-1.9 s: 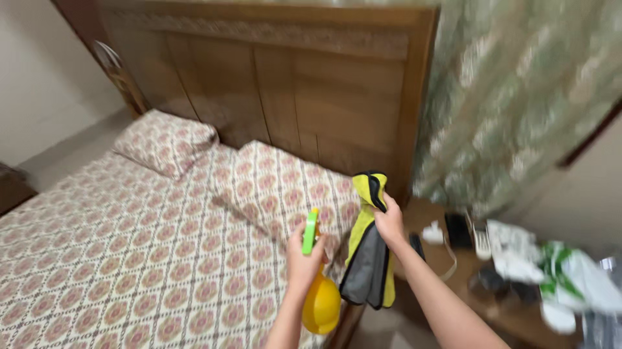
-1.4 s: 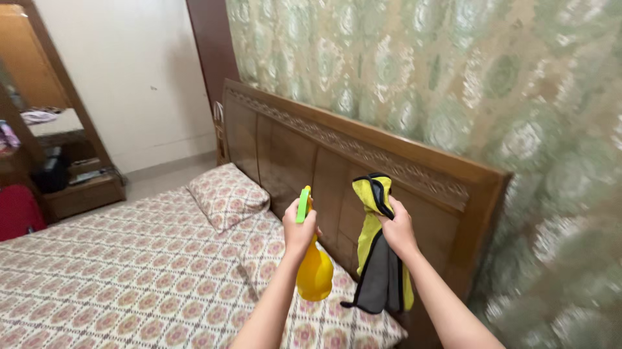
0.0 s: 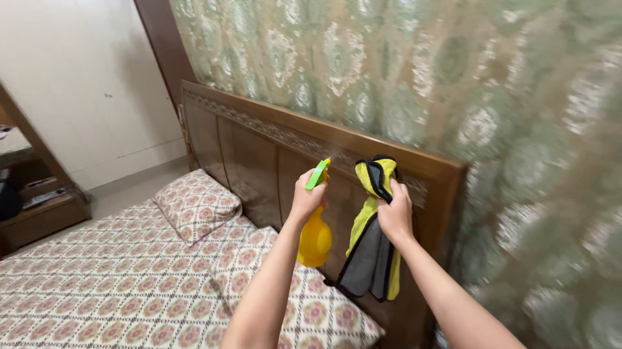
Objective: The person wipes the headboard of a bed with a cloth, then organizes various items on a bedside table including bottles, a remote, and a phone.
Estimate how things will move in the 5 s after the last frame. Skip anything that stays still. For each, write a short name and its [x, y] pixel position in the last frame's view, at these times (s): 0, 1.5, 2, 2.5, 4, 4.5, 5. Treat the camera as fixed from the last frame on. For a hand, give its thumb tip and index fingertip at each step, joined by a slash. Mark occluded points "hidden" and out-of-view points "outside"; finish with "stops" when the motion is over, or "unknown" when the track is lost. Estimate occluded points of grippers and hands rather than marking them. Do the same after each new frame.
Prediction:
yellow spray bottle with green head: [314, 223] outside outside outside hidden hidden hidden
yellow and grey cleaning cloth: [371, 231] outside outside outside [285, 128] [287, 126] [268, 119]
left hand: [323, 182]/[328, 180] outside outside outside/[391, 324] [311, 113]/[307, 107] [299, 107]/[298, 109] [290, 105]/[275, 100]
right hand: [381, 196]/[386, 177] outside outside outside/[464, 335] [309, 132]/[318, 110] [300, 121]/[310, 115] [291, 122]/[303, 110]

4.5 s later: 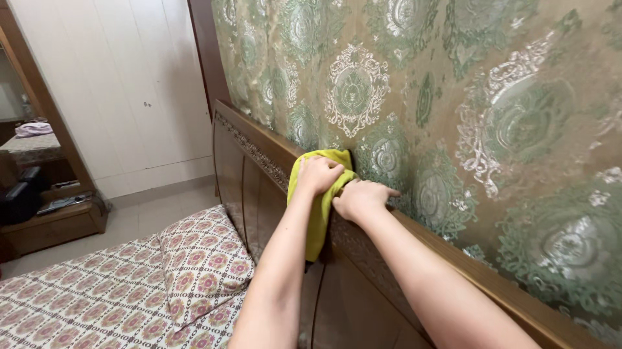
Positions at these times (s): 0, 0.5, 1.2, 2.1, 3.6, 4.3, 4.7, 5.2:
yellow and grey cleaning cloth: [317, 194] [289, 174] [316, 194] [442, 338] [288, 223] [287, 177] [270, 171] [336, 281]
left hand: [342, 168]/[340, 169] [327, 158]/[305, 144] [323, 157]/[308, 144] [551, 312]/[484, 264] [291, 195]/[269, 175] [300, 147]/[298, 147] [274, 159]/[272, 164] [371, 249]/[338, 228]
right hand: [341, 197]/[359, 185] [325, 200]/[348, 177] [324, 193]/[340, 170] outside/[590, 288] [359, 227]/[349, 188] [321, 206]/[320, 178] [321, 202]/[319, 174] [326, 167]/[325, 149]

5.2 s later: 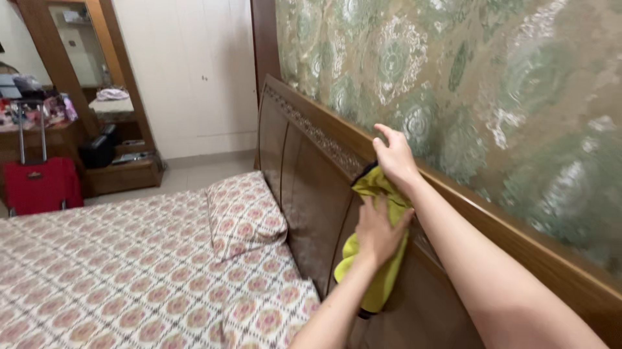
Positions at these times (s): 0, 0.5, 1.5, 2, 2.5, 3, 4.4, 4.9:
yellow and grey cleaning cloth: [374, 238] outside [356, 242] [313, 192] [332, 236] outside outside outside
left hand: [410, 213]/[381, 195] outside [368, 206]/[353, 205] [322, 177]/[314, 185] [343, 216]/[343, 219] [352, 343]/outside outside outside
right hand: [377, 139]/[378, 125] outside [392, 231]/[381, 207] [371, 216]/[363, 192] [359, 216]/[348, 194] outside/[389, 309] outside outside

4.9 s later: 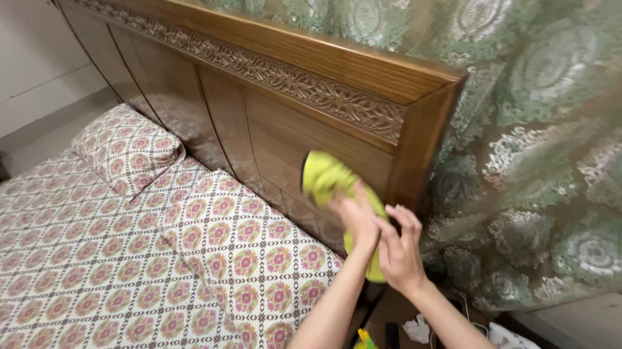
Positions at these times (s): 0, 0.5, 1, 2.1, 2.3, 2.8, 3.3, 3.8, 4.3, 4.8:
yellow and grey cleaning cloth: [338, 197] [356, 233] [341, 279] outside outside [350, 347] outside stops
black TV remote: [392, 335] [392, 335] [392, 335] [392, 335] [392, 335] outside outside outside outside outside
crumpled white tissue: [417, 330] [417, 330] [417, 330] [417, 330] [417, 330] [417, 330] [417, 330] [426, 348] outside outside
left hand: [357, 182]/[338, 184] [393, 252]/[386, 234] [361, 292]/[357, 284] outside outside outside outside outside outside outside
right hand: [386, 238]/[373, 218] [429, 284]/[438, 263] outside/[416, 338] outside outside outside outside [428, 348]/[424, 341] outside outside

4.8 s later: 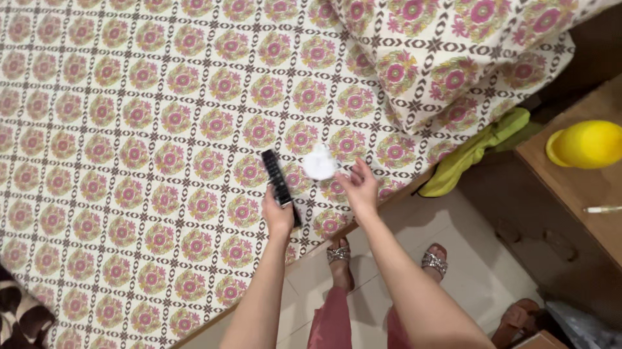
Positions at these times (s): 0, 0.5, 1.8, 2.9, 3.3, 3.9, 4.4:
black TV remote: [281, 187] [264, 202] stops
crumpled white tissue: [319, 164] [297, 175] stops
dark metal tumbler: outside outside outside outside outside [261, 326] [261, 326]
dark metal tumbler: outside outside outside [285, 335] [286, 330] [294, 315] [294, 315]
left hand: [288, 201]/[268, 183] [453, 226]/[451, 196] outside [283, 342]/[263, 339] [290, 335]/[259, 335] [319, 336]/[283, 341] [457, 302]/[415, 275]
right hand: [337, 177]/[357, 160] [501, 225]/[521, 226] outside [304, 328]/[298, 302] [298, 330]/[294, 296] [320, 325]/[319, 285] [468, 307]/[505, 278]

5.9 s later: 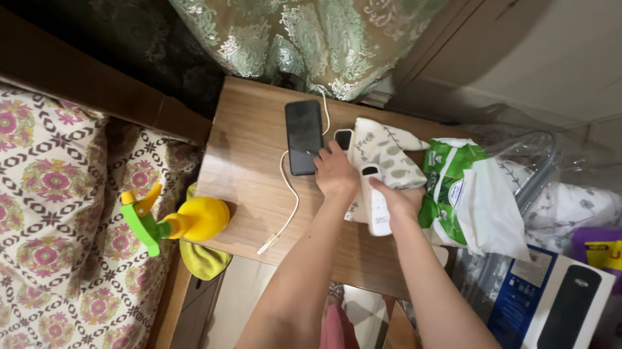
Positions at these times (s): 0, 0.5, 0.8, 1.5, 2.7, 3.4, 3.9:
white AC remote with display: [343, 150] [338, 210] [235, 263] outside outside outside outside
slim white remote: [375, 200] [343, 263] [244, 327] outside outside outside outside
folded white vine-print cloth: [377, 160] [350, 214] [204, 300] outside outside outside outside
small white leaf-print cloth: [397, 166] [372, 216] [247, 286] outside outside outside outside
left hand: [350, 168]/[333, 147] [354, 220]/[328, 207] [248, 280]/[236, 261] outside outside outside outside
right hand: [371, 181]/[395, 176] [357, 228]/[387, 212] [239, 295]/[266, 265] outside outside outside outside

